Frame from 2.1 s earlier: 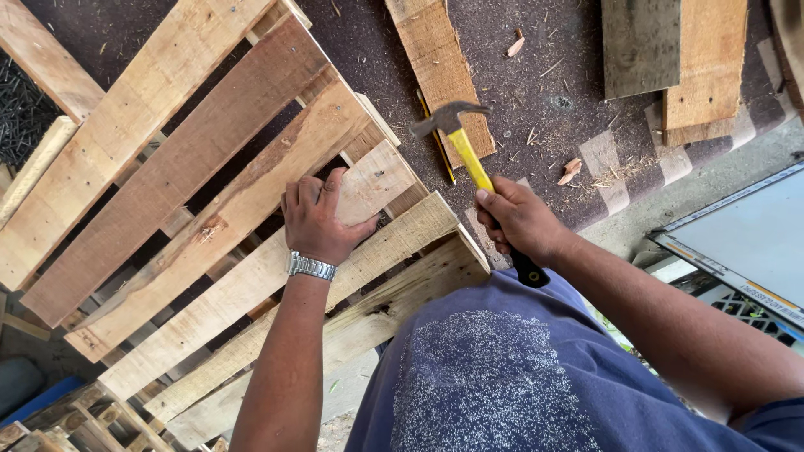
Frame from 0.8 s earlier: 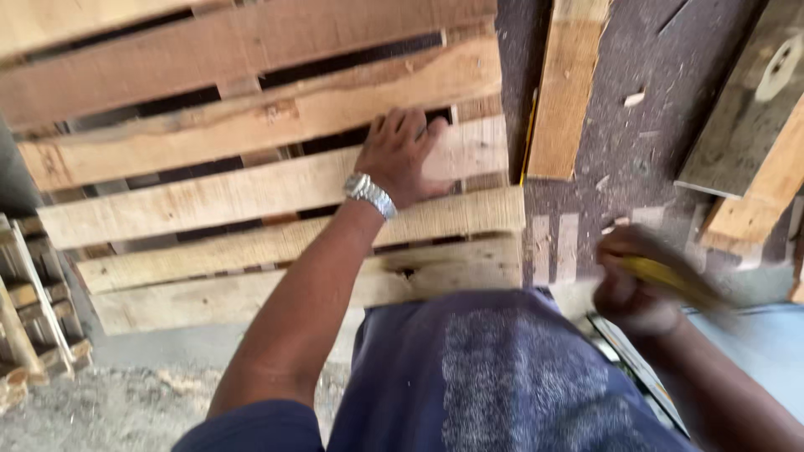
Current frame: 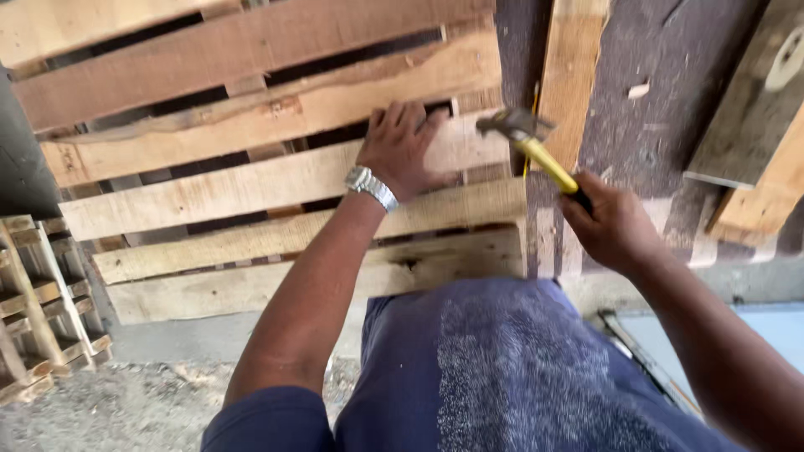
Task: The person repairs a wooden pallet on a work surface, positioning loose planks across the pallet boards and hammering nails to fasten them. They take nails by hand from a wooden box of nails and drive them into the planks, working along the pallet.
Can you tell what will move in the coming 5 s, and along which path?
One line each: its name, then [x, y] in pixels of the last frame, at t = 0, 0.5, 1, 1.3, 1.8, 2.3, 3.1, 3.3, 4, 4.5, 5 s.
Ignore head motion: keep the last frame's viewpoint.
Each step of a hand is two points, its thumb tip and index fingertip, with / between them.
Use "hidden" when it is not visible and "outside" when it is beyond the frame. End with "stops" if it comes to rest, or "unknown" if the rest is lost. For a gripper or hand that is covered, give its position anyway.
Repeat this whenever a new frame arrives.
yellow-handled claw hammer: [543, 158] [543, 152] [533, 154] [533, 154] [563, 163] [581, 264] [568, 236] [564, 237] [555, 237] [552, 241] [569, 242]
single dark nail: hidden hidden [487, 209] [507, 203] [505, 202] [501, 204] hidden hidden hidden hidden hidden
left hand: [455, 185]/[437, 114] [480, 197]/[487, 187] [486, 213]/[493, 202] [503, 204]/[507, 198] [504, 203]/[506, 198] [500, 204]/[501, 200] [466, 231]/[454, 182] [462, 232]/[448, 186] [469, 231]/[453, 183] stops
right hand: [558, 203]/[567, 208] [523, 214]/[543, 207] [512, 207]/[529, 200] [513, 207]/[528, 199] [559, 211]/[561, 218] [586, 282]/[592, 275] [574, 271]/[568, 288] [568, 271]/[564, 289] [561, 269]/[555, 289] [558, 270]/[547, 289] [563, 275]/[555, 295]

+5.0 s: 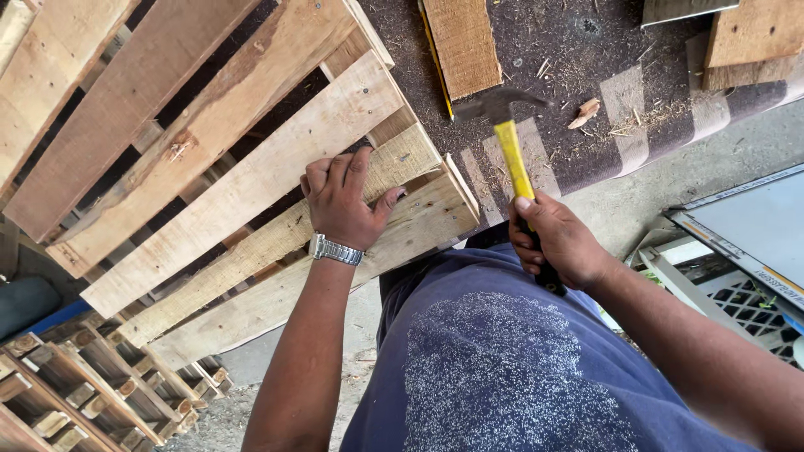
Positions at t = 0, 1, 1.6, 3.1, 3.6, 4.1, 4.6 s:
yellow-handled claw hammer: [514, 161] [499, 167] [489, 177] [513, 152] [455, 313] [417, 415] [309, 401]
narrow rough yellowish plank: [286, 235] [286, 235] [286, 235] [286, 235] [286, 235] [257, 241] [223, 256]
left hand: [405, 190]/[367, 149] [405, 182]/[370, 138] [406, 184]/[366, 139] [355, 202]/[309, 162] [118, 297]/[114, 293] [153, 297]/[164, 283] [155, 284]/[173, 268]
right hand: [519, 201]/[518, 226] [521, 225]/[522, 197] [519, 248]/[527, 245] [533, 199]/[543, 203] [527, 256]/[522, 266] [431, 364]/[424, 372] [298, 421]/[303, 422]

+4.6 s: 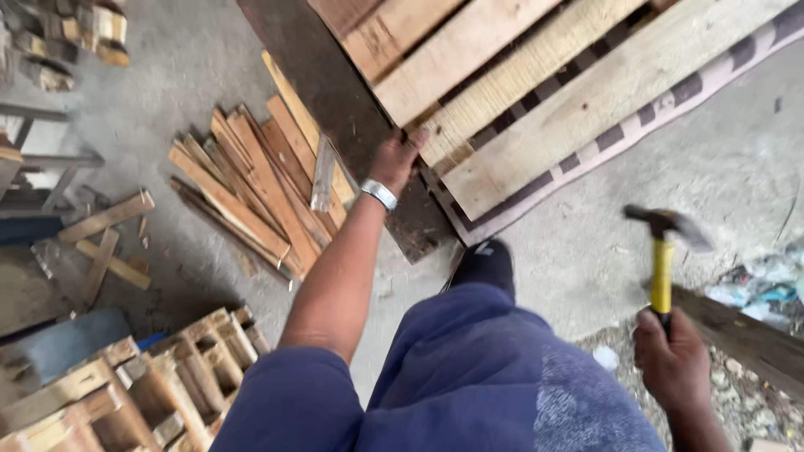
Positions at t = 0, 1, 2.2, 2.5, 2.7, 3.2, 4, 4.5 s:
yellow-handled claw hammer: [661, 276] [516, 198] [439, 202] [407, 226] [391, 244] [393, 237] [436, 200] [435, 196]
narrow rough yellowish plank: [534, 65] [498, 105] [524, 17] [524, 17] [524, 17] [524, 17] [480, 63] [475, 41]
single dark nail: hidden hidden [352, 99] [412, 70] [451, 127] [487, 148] [447, 138] [428, 138]
left hand: [424, 128]/[419, 136] [439, 147]/[451, 142] [349, 108]/[364, 117] [415, 83]/[425, 91] [453, 135]/[459, 140] [483, 161]/[491, 162] [450, 143]/[455, 147] [426, 148]/[437, 150]
right hand: [645, 312]/[642, 321] [451, 218]/[463, 228] [408, 225]/[415, 239] [365, 216]/[361, 227] [350, 228]/[345, 235] [351, 222]/[344, 230] [407, 154]/[403, 173] [400, 164]/[394, 179]

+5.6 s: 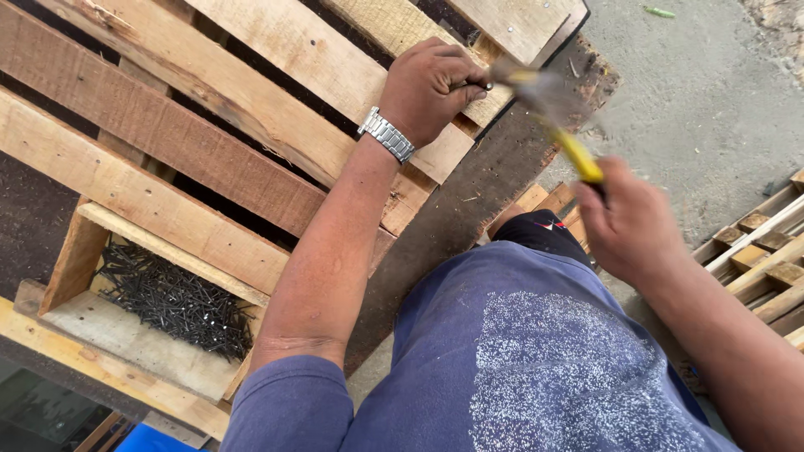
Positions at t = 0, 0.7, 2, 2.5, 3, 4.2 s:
yellow-handled claw hammer: [568, 143] [567, 137] [568, 136] [705, 153] [600, 111] [585, 133]
left hand: [486, 91]/[481, 83] [444, 87]/[458, 33] [444, 96]/[464, 25] stops
right hand: [582, 185]/[593, 178] [580, 180]/[590, 179] [584, 176]/[595, 175] [639, 190]/[638, 180] [627, 167]/[623, 187] [616, 182]/[629, 194]

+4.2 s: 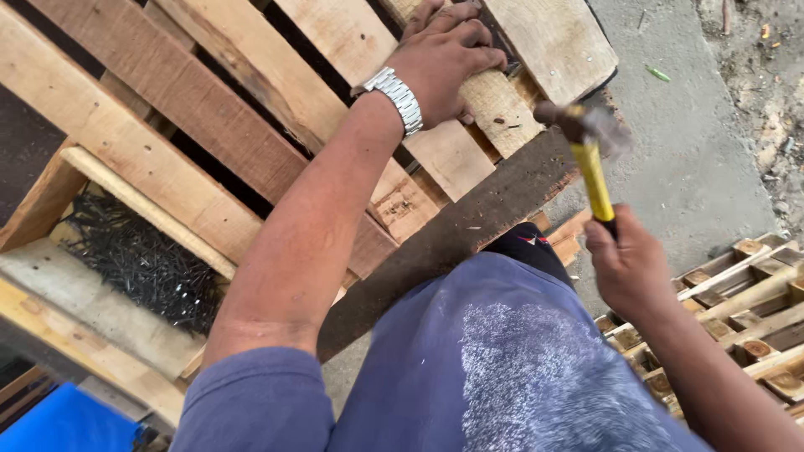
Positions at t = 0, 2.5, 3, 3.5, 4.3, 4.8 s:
left hand: [469, 114]/[504, 52] outside outside outside outside [249, 114]/[250, 99]
right hand: [610, 230]/[618, 242] outside outside unknown

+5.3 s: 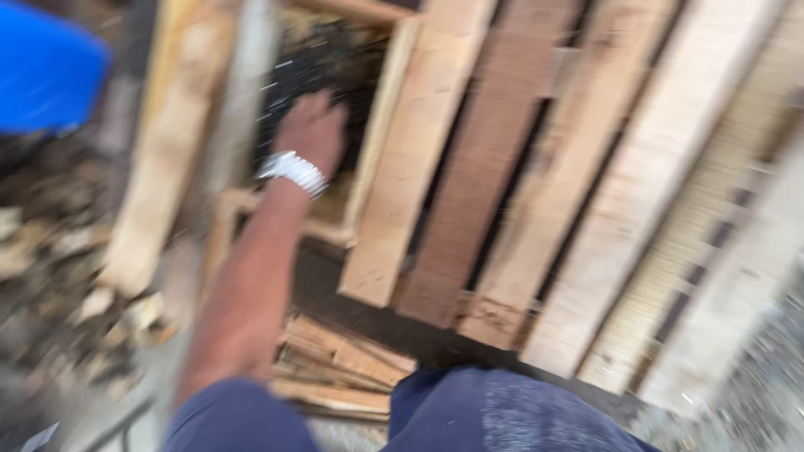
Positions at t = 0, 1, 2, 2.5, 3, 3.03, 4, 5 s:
small bunch of dark nails: hidden [292, 171] [719, 163] [755, 103] [769, 97] [768, 96] [757, 139] [753, 137]
left hand: [335, 131]/[335, 121] [262, 142]/[285, 145] [725, 156]/[719, 157] [771, 95]/[764, 93] [772, 98]/[772, 89] [774, 97]/[772, 88] [750, 147]/[761, 125] [748, 136]/[755, 125]
right hand: [786, 52]/[789, 67] outside outside outside outside outside outside outside

